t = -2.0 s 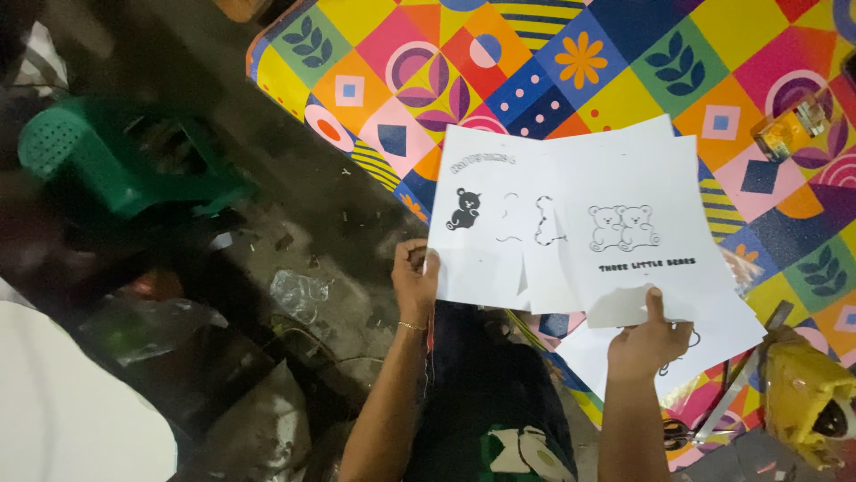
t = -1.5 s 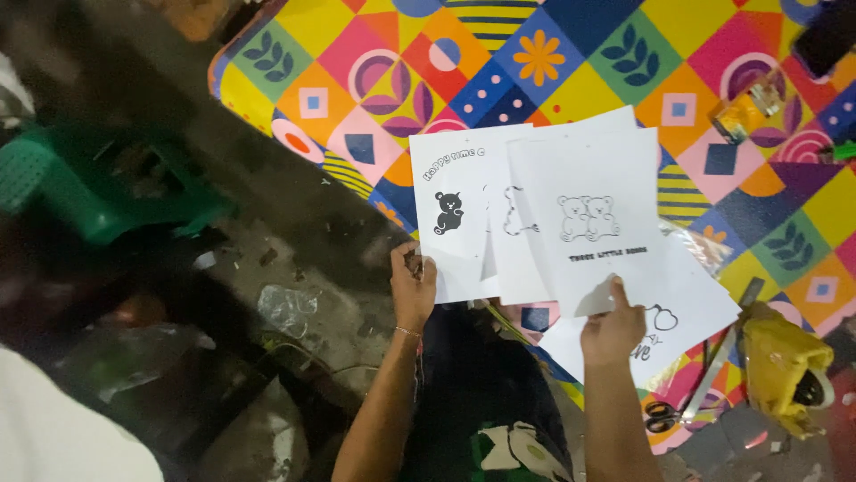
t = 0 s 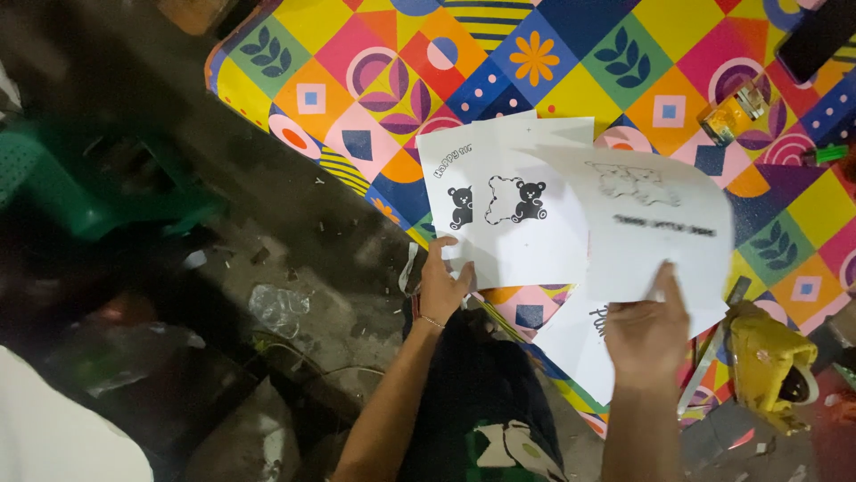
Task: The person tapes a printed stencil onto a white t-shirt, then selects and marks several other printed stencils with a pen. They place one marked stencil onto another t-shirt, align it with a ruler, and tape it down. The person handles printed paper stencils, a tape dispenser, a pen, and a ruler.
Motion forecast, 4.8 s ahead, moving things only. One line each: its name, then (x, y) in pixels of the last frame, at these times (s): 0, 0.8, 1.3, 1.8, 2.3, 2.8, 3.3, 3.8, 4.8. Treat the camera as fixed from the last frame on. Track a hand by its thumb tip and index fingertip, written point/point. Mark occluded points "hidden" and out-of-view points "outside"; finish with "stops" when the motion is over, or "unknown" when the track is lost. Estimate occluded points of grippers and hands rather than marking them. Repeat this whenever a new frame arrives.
Happy Time Cute Bear stencil sheet: (452, 201) (446, 202) (445, 200) (447, 197) (450, 203) (447, 220) (441, 218) (442, 213) (439, 211)
Three Little Bears stencil sheet: (645, 214) (543, 211) (542, 196) (541, 193) (542, 177) (543, 178) (539, 185) (532, 176) (524, 189)
stencil sheet with dashed outline and black bear: (524, 201) (478, 188) (478, 178) (480, 158) (480, 140) hidden hidden hidden (468, 174)
left hand: (468, 263)/(455, 242) (491, 273)/(454, 248) (487, 268)/(458, 246) (466, 263)/(461, 253) (461, 271)/(473, 263) (422, 283)/(412, 262) (419, 267)/(394, 240) (414, 262)/(394, 233) (416, 248)/(396, 223)
right hand: (662, 269)/(650, 260) (539, 270)/(534, 290) (539, 259)/(519, 280) (527, 264)/(516, 278) (531, 253)/(521, 262) (546, 258)/(539, 273) (563, 170)/(587, 153) (520, 142)/(518, 57) (524, 143)/(535, 94)

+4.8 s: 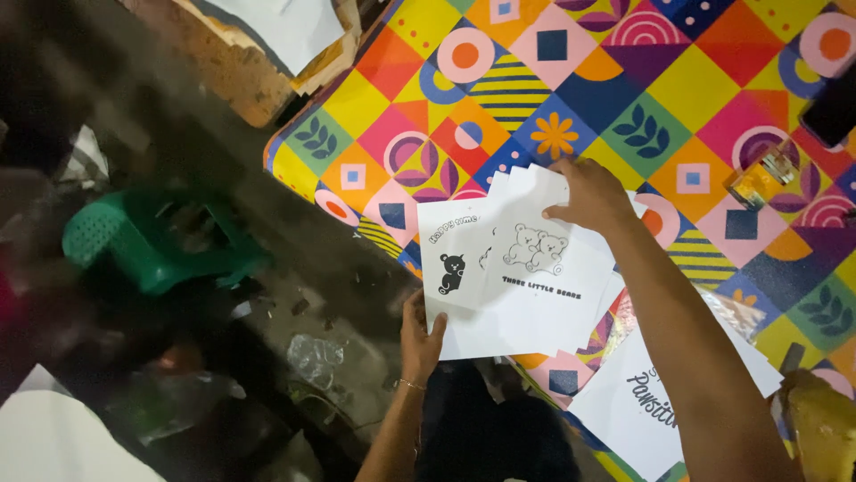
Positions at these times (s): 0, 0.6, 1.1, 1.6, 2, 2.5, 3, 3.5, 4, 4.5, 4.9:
Happy Time Cute Bear stencil sheet: (465, 277) (455, 273) (419, 267) (400, 338) (390, 339) (367, 275) (524, 233) (537, 239) (530, 238) (552, 247) (557, 243)
Three Little Bears stencil sheet: (548, 257) (540, 280) (549, 291) (540, 310) (564, 313) (633, 293) (653, 223) stops
stencil sheet with dashed outline and black bear: (492, 244) (486, 271) (498, 266) (501, 284) (530, 263) (530, 263) hidden hidden hidden hidden hidden
black pen: (748, 426) (748, 426) (748, 426) (748, 426) (748, 426) (748, 426) (748, 426) (748, 426) (749, 414) (727, 416) (629, 222)
left hand: (444, 313)/(425, 289) (448, 301)/(438, 286) (384, 305)/(379, 298) (375, 381)/(351, 365) (353, 421)/(336, 410) (309, 314)/(292, 288) (476, 215)/(481, 185) (492, 237)/(491, 222) (497, 236)/(473, 209) (504, 239)/(486, 242) (522, 222)/(501, 226)
right hand: (546, 214)/(554, 169) (537, 227)/(544, 205) (582, 247)/(587, 221) (575, 264)/(575, 237) (612, 281)/(610, 256) (710, 243)/(714, 216) (595, 191)/(599, 172) (736, 331)/(750, 324) (734, 413)/(739, 402) (727, 428)/(740, 428) (618, 206)/(617, 197)

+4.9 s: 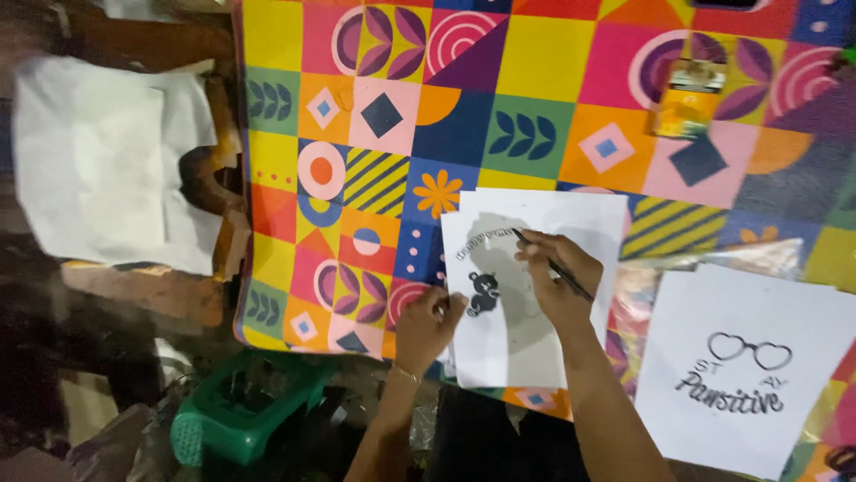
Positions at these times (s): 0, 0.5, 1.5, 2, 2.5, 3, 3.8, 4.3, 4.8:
Happy Time Cute Bear stencil sheet: (515, 292) (510, 282) (499, 267) stops
black pen: (554, 265) (542, 240) (540, 241) (544, 245) (542, 249) (546, 251) (541, 245) stops
left hand: (465, 297)/(453, 305) (462, 294)/(447, 308) (461, 235)/(440, 247) stops
right hand: (534, 250)/(528, 240) (514, 219)/(524, 219) (512, 218)/(522, 217) (520, 223)/(524, 220) (518, 226)/(526, 228) (517, 228)/(529, 232) (512, 223)/(522, 227) stops

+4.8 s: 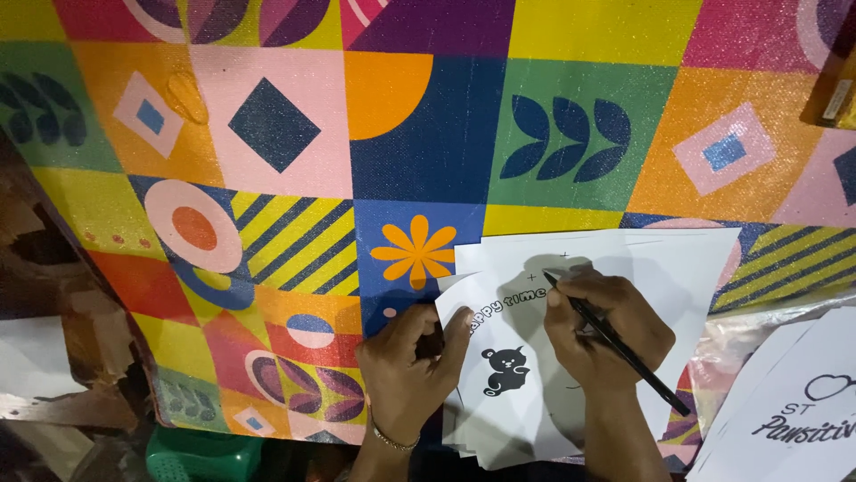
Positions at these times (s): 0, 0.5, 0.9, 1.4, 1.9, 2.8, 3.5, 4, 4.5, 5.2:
Happy Time Cute Bear stencil sheet: (540, 361) (539, 361) (540, 361) (540, 362) (541, 362) (540, 361) (544, 363) (417, 383) (354, 386) (341, 378)
black pen: (615, 343) (615, 342) (616, 341) (622, 346) (627, 349) (624, 340) (659, 330) (787, 458) (664, 376) (656, 378)
left hand: (469, 316)/(436, 342) (468, 315)/(437, 341) (468, 315)/(438, 345) (467, 313)/(437, 346) (468, 314)/(437, 344) (469, 313)/(437, 344) (474, 329)/(440, 349) (317, 417)/(300, 403) (274, 373)/(255, 373) (507, 297)/(465, 250)
right hand: (551, 288)/(565, 282) (552, 287)/(564, 284) (552, 287)/(564, 282) (557, 289)/(566, 289) (559, 291)/(573, 291) (567, 279)/(564, 280) (586, 282)/(594, 282) (738, 391)/(714, 366) (618, 326)/(610, 304) (608, 320)/(596, 312)

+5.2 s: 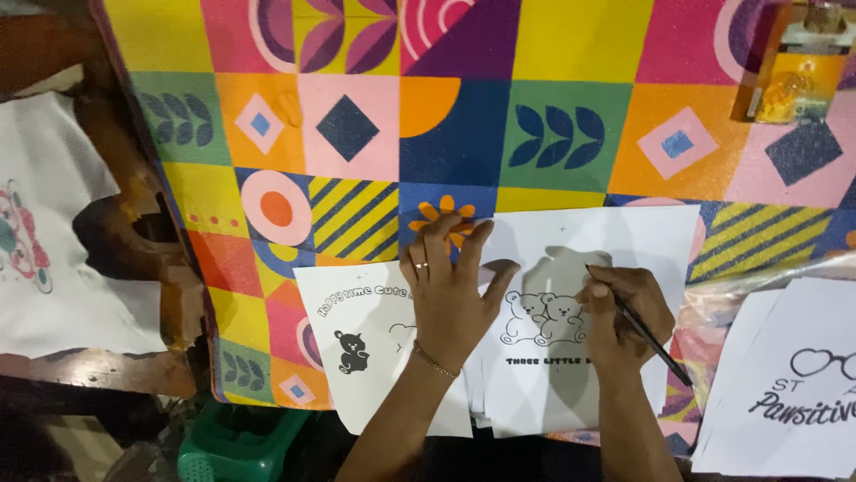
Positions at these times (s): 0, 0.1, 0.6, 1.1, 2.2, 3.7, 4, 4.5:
Three Little Bears stencil sheet: (572, 319) (572, 319) (575, 316) (587, 321) (577, 295) (410, 377) (418, 350) (418, 350)
black pen: (639, 325) (645, 328) (663, 321) (663, 321) (627, 276) (671, 327) (655, 321) (654, 326)
left hand: (518, 263)/(485, 223) (519, 264)/(486, 222) (512, 264)/(488, 225) (511, 260)/(494, 214) (502, 244)/(496, 236) (320, 319)/(313, 317) (410, 286)/(356, 275) (528, 257)/(500, 208)
right hand: (599, 280)/(591, 277) (606, 281)/(596, 280) (633, 280)/(621, 271) (630, 277)/(624, 268) (577, 234)/(583, 236) (647, 283)/(627, 247) (635, 275)/(617, 247) (633, 276)/(613, 249)

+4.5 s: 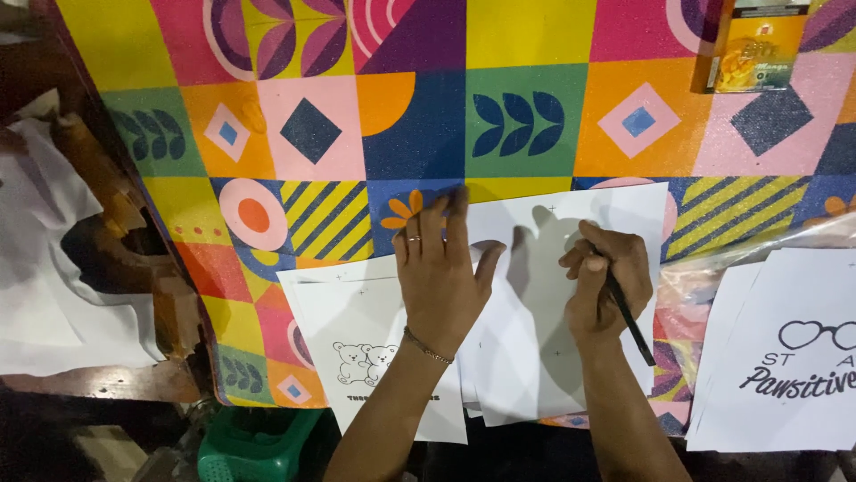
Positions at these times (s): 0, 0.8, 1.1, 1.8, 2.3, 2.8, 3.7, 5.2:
stencil sheet with a small black patch: (556, 303) (557, 303) (551, 299) (554, 298) (554, 297) (510, 367) (383, 349) (383, 349)
stencil sheet with dashed outline and black bear: (459, 295) (459, 295) (459, 295) (459, 295) (459, 295) (459, 295) (459, 295) (545, 312)
black pen: (623, 305) (623, 300) (614, 268) (614, 251) (628, 252) (627, 272) (627, 308) (591, 275)
left hand: (500, 244)/(466, 198) (510, 238)/(496, 223) (500, 230)/(486, 225) (498, 230)/(484, 222) (497, 228)/(486, 221) (412, 367)/(383, 352) (422, 289)/(371, 257) (474, 244)/(458, 253)
right hand: (599, 256)/(582, 231) (596, 251)/(579, 229) (567, 226)/(575, 223) (559, 210)/(571, 212) (570, 219)/(582, 221) (839, 337)/(829, 362) (573, 266)/(576, 264) (541, 236)/(550, 239)

